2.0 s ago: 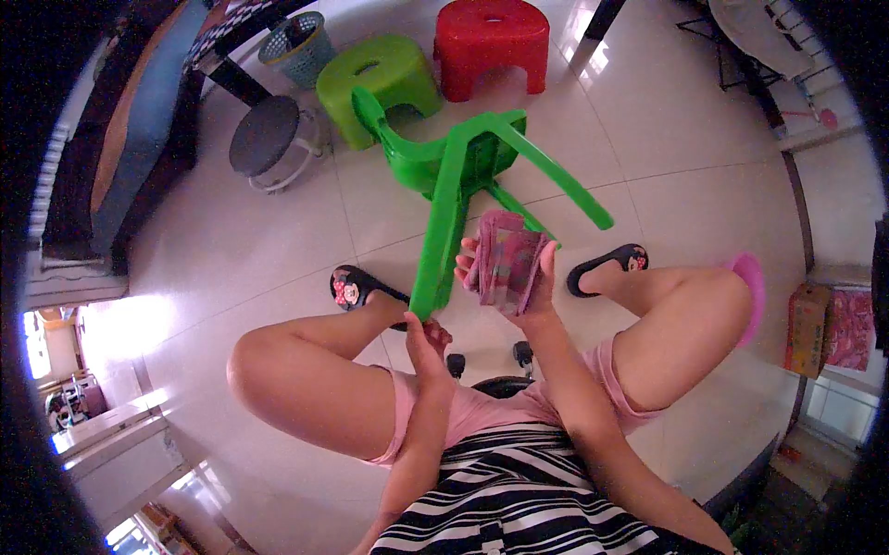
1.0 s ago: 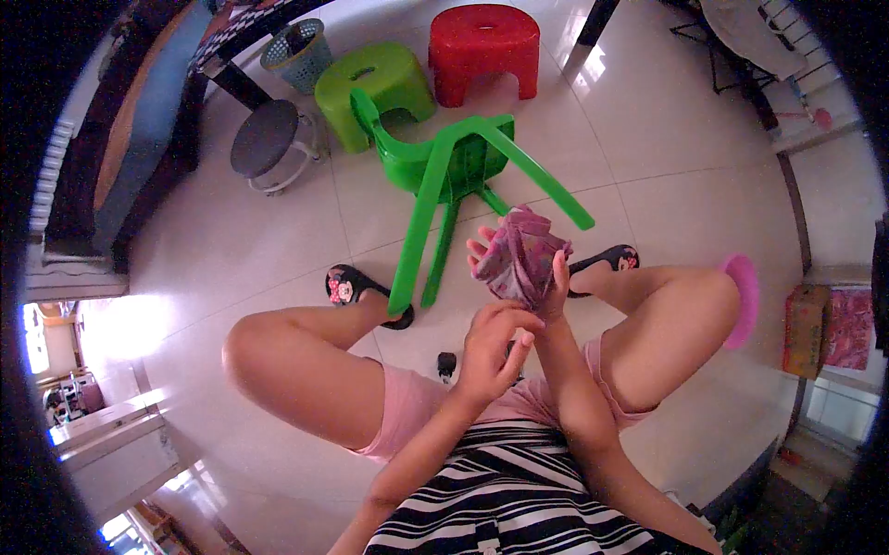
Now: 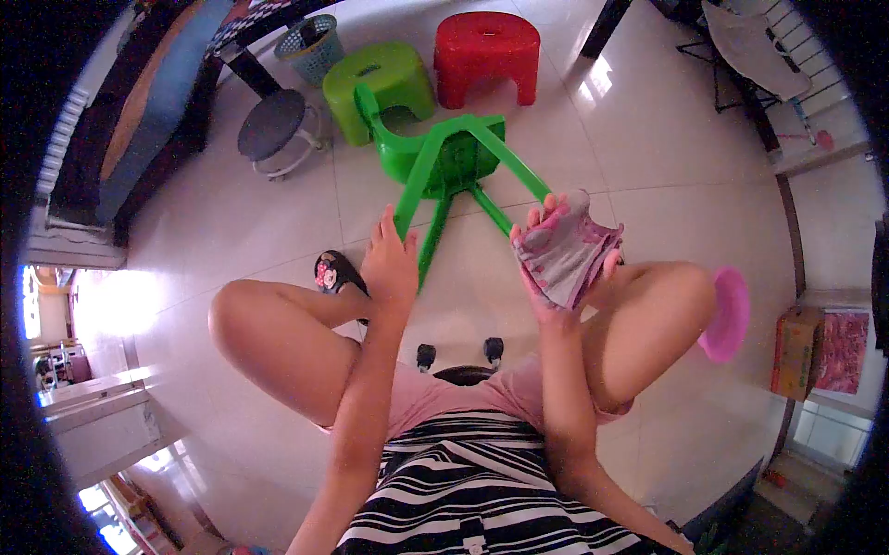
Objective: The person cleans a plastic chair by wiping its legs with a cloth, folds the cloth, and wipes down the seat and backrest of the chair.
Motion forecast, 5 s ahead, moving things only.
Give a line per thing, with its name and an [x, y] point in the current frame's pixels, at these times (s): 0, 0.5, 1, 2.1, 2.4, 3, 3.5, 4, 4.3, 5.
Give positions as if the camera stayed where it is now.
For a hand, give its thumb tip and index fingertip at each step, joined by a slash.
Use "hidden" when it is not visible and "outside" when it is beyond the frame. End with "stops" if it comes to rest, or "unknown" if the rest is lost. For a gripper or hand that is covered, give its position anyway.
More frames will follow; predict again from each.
green plastic chair: [447, 160] [473, 175] [492, 194] [490, 201] [473, 187] [470, 189] [472, 188] [482, 201] stops
pink patterned cloth: [567, 253] [573, 253] [573, 255] [576, 195] [491, 210] [489, 200] [497, 208] [475, 260] [458, 307] [444, 341]
left hand: [411, 234]/[389, 213] [406, 238]/[389, 217] [380, 202]/[374, 173] [437, 299]/[458, 299] [436, 298]/[462, 299] [441, 320]/[473, 324] [449, 327]/[471, 332] [442, 328]/[458, 344] [440, 331]/[457, 342] [441, 340]/[458, 326]
right hand: [626, 252]/[565, 198] [627, 253]/[579, 203] [622, 251]/[578, 207] [564, 201]/[563, 184] [487, 239]/[513, 176] [489, 221]/[507, 186] [499, 223]/[509, 193] [475, 284]/[476, 249] [460, 335]/[458, 295] [454, 370]/[443, 325]

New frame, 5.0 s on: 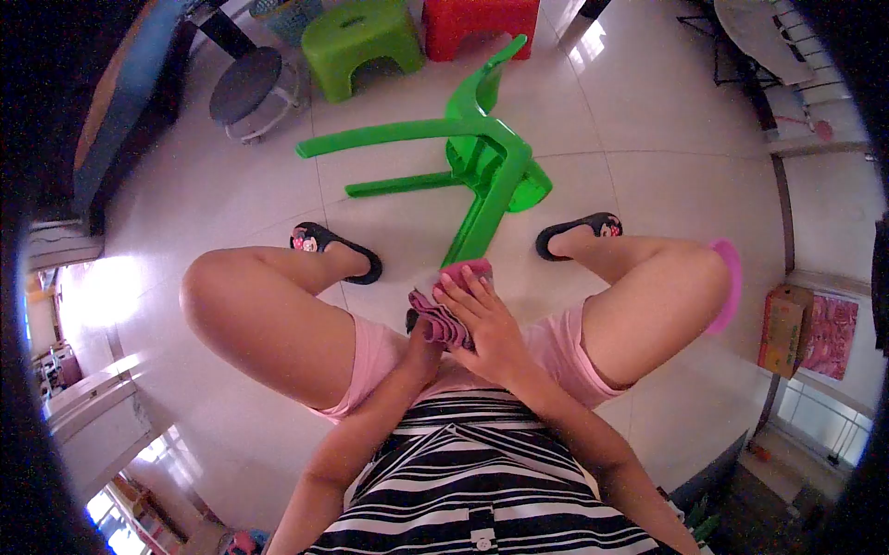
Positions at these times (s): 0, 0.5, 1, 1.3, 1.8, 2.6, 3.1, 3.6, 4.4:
green plastic chair: [489, 153] [488, 153] [477, 139] [475, 135] [478, 133] [485, 142] [489, 150] stops
pink patterned cloth: [443, 309] [456, 266] [495, 170] [499, 160] [500, 160] [488, 182] [453, 251] [436, 302] [462, 239]
left hand: [437, 307]/[454, 290] [430, 291]/[455, 292] [436, 287]/[468, 288] [434, 286]/[468, 289] [433, 285]/[464, 296] [431, 287]/[460, 293] [431, 293]/[452, 289] [418, 297]/[439, 271] [431, 286]/[449, 308]
right hand: [455, 341]/[442, 291] [467, 302]/[454, 253] [496, 198]/[501, 159] [503, 182]/[501, 148] [499, 185]/[498, 150] [488, 211]/[492, 168] [459, 283]/[456, 232] [446, 334]/[436, 279] [476, 271]/[465, 223]

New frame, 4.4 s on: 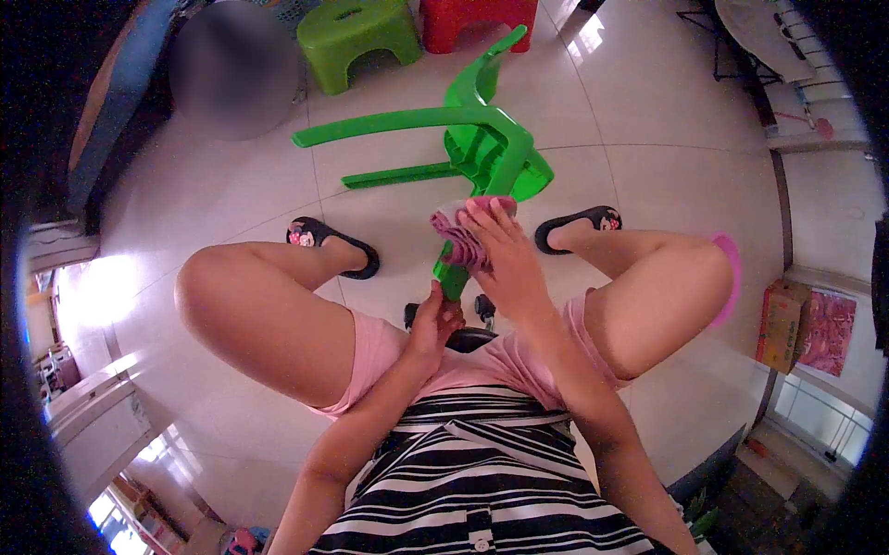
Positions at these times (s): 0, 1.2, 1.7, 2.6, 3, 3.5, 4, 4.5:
green plastic chair: [489, 142] [479, 121] [488, 132] [494, 140] [491, 139] [490, 137] [489, 134] [478, 120]
pink patterned cloth: [464, 232] [500, 149] [493, 167] [424, 280] [421, 287] [426, 267] [469, 195] [488, 154]
left hand: [432, 280]/[450, 302] [432, 278]/[451, 289] [416, 274]/[441, 292] [428, 285]/[438, 263] [422, 284]/[427, 262] [417, 284]/[426, 261] [412, 272]/[436, 280] [412, 272]/[436, 280]
right hand: [478, 264]/[467, 215] [499, 164]/[509, 133] [490, 187]/[503, 155] [430, 306]/[430, 261] [431, 318]/[415, 272] [446, 290]/[426, 247] [479, 218]/[469, 177] [492, 175]/[491, 138]

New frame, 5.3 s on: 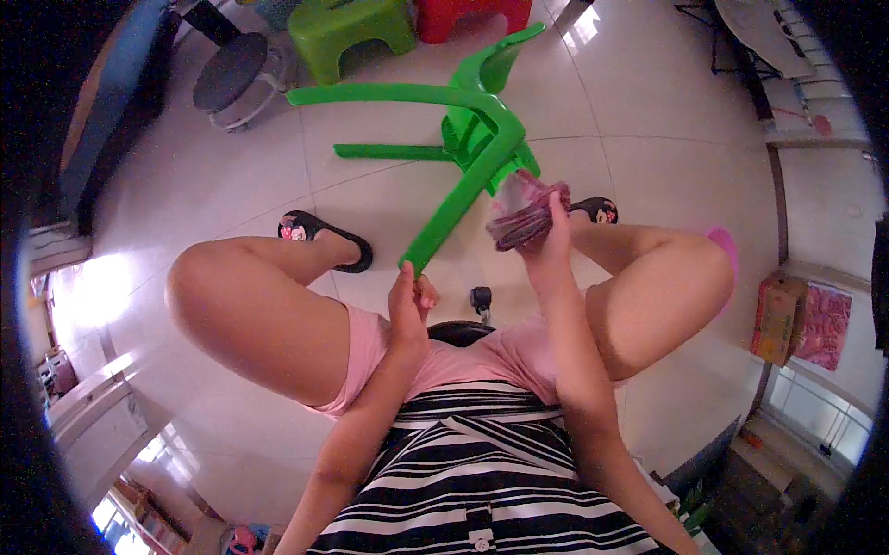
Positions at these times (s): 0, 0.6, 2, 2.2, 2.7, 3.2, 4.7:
pink patterned cloth: [525, 211] [492, 188] [501, 171] [501, 174] [490, 192] [473, 229] [483, 216]
left hand: [402, 262]/[417, 295] [402, 262]/[418, 289] [420, 272]/[431, 288] [419, 271]/[433, 288] [426, 272]/[440, 287] [434, 271]/[448, 285] [447, 267]/[447, 289]
right hand: [556, 194]/[530, 189] [531, 169]/[496, 144] [520, 139]/[489, 139] [522, 139]/[490, 142] [514, 156]/[479, 160] [495, 198]/[462, 193] [503, 180]/[473, 181]

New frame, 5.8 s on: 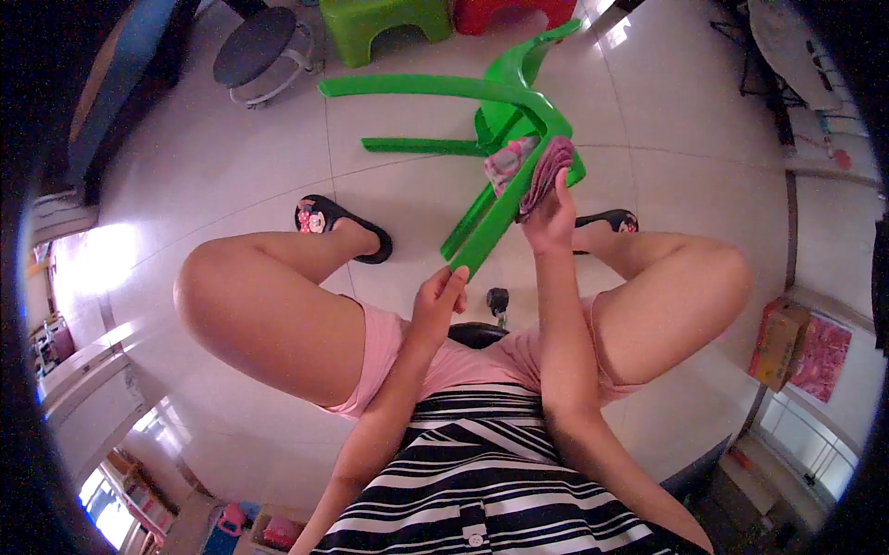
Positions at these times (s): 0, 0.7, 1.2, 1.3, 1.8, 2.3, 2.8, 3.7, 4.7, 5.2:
green plastic chair: [520, 118] [519, 118] [522, 120] [523, 123] [528, 127] [528, 136] [525, 142] [507, 134] [509, 128] [521, 119]
pink patterned cloth: [539, 172] [541, 169] [540, 176] [539, 179] [526, 191] [499, 230] [491, 237] [526, 194] [500, 215] [480, 202]
left hand: [463, 270]/[465, 286] [471, 274]/[474, 291] [459, 274]/[467, 291] [457, 273]/[464, 293] [451, 269]/[457, 293] [460, 270]/[463, 294] [453, 268]/[461, 292] [456, 270]/[460, 296] [456, 263]/[464, 288] [442, 218]/[453, 251]
right hand: [574, 167]/[535, 144] [550, 161]/[536, 146] [548, 169]/[536, 153] [547, 170]/[534, 155] [533, 183]/[520, 169] [499, 227]/[486, 218] [481, 234]/[468, 228] [531, 175]/[517, 175] [498, 205]/[484, 211] [479, 186]/[459, 182]

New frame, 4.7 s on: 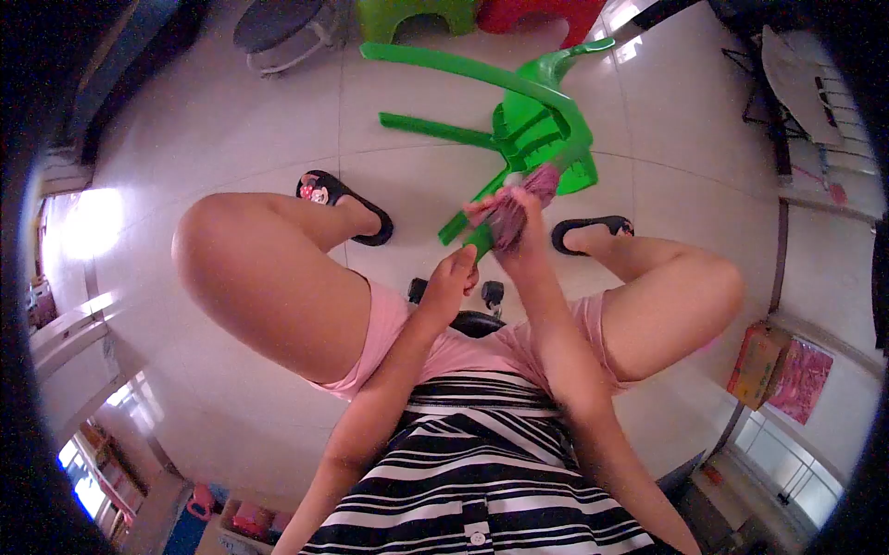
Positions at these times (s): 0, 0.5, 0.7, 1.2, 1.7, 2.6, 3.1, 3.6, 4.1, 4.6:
green plastic chair: [539, 119] [554, 112] [562, 98] [564, 87] [622, 63] stops
pink patterned cloth: [517, 203] [499, 187] [510, 171] [554, 177] [562, 169] [604, 17] [584, 9] [586, 3] [558, 13] [577, 41]
left hand: [468, 246]/[472, 272] [460, 200]/[465, 235] [447, 163]/[458, 197] [432, 154]/[450, 176] [547, 162]/[533, 143] outside [598, 9]/outside outside outside [566, 40]/[586, 14]
right hand: [517, 192]/[501, 197] [501, 171]/[480, 166] [510, 160]/[488, 153] [581, 177]/[539, 133] [569, 196]/[527, 158] [651, 27]/[627, 15] [632, 23]/[607, 10] [685, 32]/[665, 26] [619, 49]/[633, 31] [606, 50]/[620, 16]

